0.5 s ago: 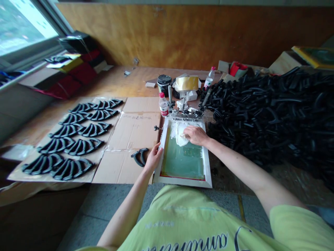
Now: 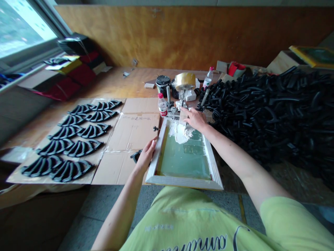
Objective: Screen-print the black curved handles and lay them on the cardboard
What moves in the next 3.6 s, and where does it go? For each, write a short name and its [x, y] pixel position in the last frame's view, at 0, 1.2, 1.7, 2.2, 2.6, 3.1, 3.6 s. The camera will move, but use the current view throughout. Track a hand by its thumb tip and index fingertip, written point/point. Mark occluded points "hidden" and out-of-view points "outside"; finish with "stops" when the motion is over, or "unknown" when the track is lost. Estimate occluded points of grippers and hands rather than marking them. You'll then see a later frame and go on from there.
screen-printing frame with green mesh: [184, 151] [191, 119] [191, 119] [186, 146] [183, 151] [183, 152] hidden
small wooden squeegee: [184, 115] [185, 108] [185, 108] [185, 108] [184, 129] [185, 140] [183, 109]
right hand: [185, 119]/[182, 108] [222, 136]/[224, 137] [189, 139]/[187, 137] [206, 128]/[202, 127] [185, 133]/[183, 133] [186, 141]/[183, 141] [209, 111]/[208, 109]

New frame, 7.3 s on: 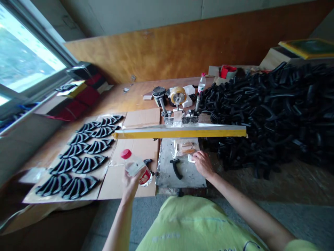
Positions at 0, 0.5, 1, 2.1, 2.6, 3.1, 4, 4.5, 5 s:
clear plastic bottle with red cap: [137, 168] [177, 166] [179, 159] [138, 133] [151, 122] [161, 114] stops
small white cloth: [192, 158] [194, 156] [194, 154] [196, 162] [194, 161] [193, 160] [173, 166] [176, 171] hidden
black curved handle: [176, 168] [176, 168] [176, 168] [176, 168] [176, 168] [176, 168] [169, 166] stops
left hand: [144, 167]/[136, 164] [173, 174]/[170, 165] [173, 162]/[175, 157] [145, 137]/[144, 137] unknown
right hand: [194, 161]/[191, 162] [192, 154]/[191, 151] [197, 152]/[191, 154] [196, 159]/[196, 152] unknown

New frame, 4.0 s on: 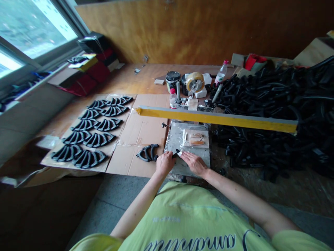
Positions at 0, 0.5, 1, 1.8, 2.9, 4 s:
screen-printing frame with green mesh: [204, 116] [204, 116] [204, 116] [204, 116] [194, 139] [191, 150]
small wooden squeegee: [193, 105] [193, 105] [193, 105] [193, 105] [193, 105] [196, 120]
left hand: [174, 159]/[173, 158] [174, 159]/[172, 158] [174, 158]/[172, 158] [201, 149]/[199, 148] [159, 125]/[166, 125] [170, 145]/[169, 140]
right hand: [187, 160]/[179, 156] [186, 165]/[180, 164] [220, 120]/[218, 119] [221, 132]/[222, 128] unknown

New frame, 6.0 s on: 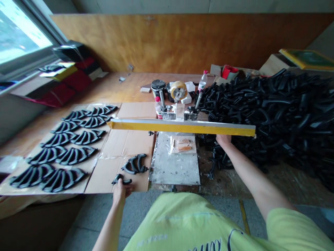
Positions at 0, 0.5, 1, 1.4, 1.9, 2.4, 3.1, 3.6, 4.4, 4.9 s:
screen-printing frame with green mesh: [181, 126] [181, 126] [180, 153] [179, 157] [179, 158] [183, 135] [194, 115] stops
small wooden squeegee: [180, 110] [180, 110] [180, 110] [178, 135] [179, 146] [179, 110] stops
black curved handle: [122, 180] [118, 173] [118, 173] [118, 173] [118, 173] [118, 173] hidden hidden hidden hidden
black curved handle: hidden [182, 144] hidden hidden hidden hidden [120, 175] [119, 180] stops
nested bunch of black curved handles: [137, 164] [137, 164] [137, 164] [137, 164] [137, 164] [133, 165] [128, 166] [125, 168] [123, 170] [123, 170]
left hand: [124, 176]/[132, 181] [137, 142]/[141, 145] [144, 140]/[153, 140] [157, 154]/[156, 149] [157, 154]/[156, 149] [141, 128]/[149, 126] [132, 171]/[140, 176] [122, 180]/[128, 185] stops
right hand: [217, 131]/[215, 127] [190, 146]/[184, 144] [202, 128]/[199, 121] [182, 137]/[180, 138] [181, 146]/[178, 147] [205, 117]/[204, 115] [145, 169]/[145, 165] [134, 163]/[139, 162] [139, 163]/[139, 158] [137, 166]/[139, 161]

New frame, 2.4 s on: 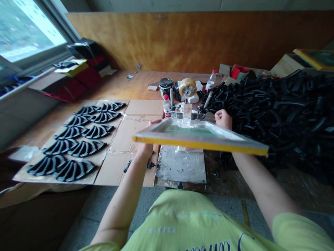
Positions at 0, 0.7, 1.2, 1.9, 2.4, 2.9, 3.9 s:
screen-printing frame with green mesh: [192, 133] [203, 115] stops
black curved handle: hidden [128, 169] [126, 175] [126, 176] [125, 176] [125, 174] [123, 166]
nested bunch of black curved handles: [139, 161] [137, 161] [132, 164] [129, 166] [129, 166] [131, 164] [134, 160]
left hand: [153, 125]/[160, 123] [140, 167]/[147, 171] [129, 175]/[135, 180] [129, 175]/[134, 180] [129, 175]/[134, 180] [129, 174]/[134, 180] [127, 167]/[128, 171]
right hand: [214, 117]/[213, 114] [153, 166]/[153, 161] [141, 159]/[146, 159] [145, 159]/[146, 155] [144, 162]/[145, 158] [139, 167]/[140, 166] [145, 158]/[145, 159]

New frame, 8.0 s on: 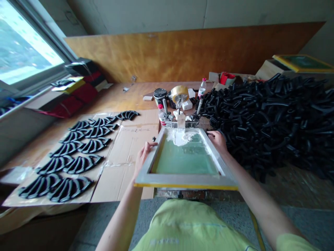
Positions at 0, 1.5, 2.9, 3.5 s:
screen-printing frame with green mesh: [184, 155] [185, 135] [184, 126] [184, 157]
left hand: [150, 143]/[157, 145] [145, 131]/[153, 129] [145, 141]/[149, 142] [150, 150]/[156, 148]
right hand: [208, 134]/[206, 132] [205, 122]/[203, 121] [205, 151]/[201, 147] [204, 139]/[203, 137]

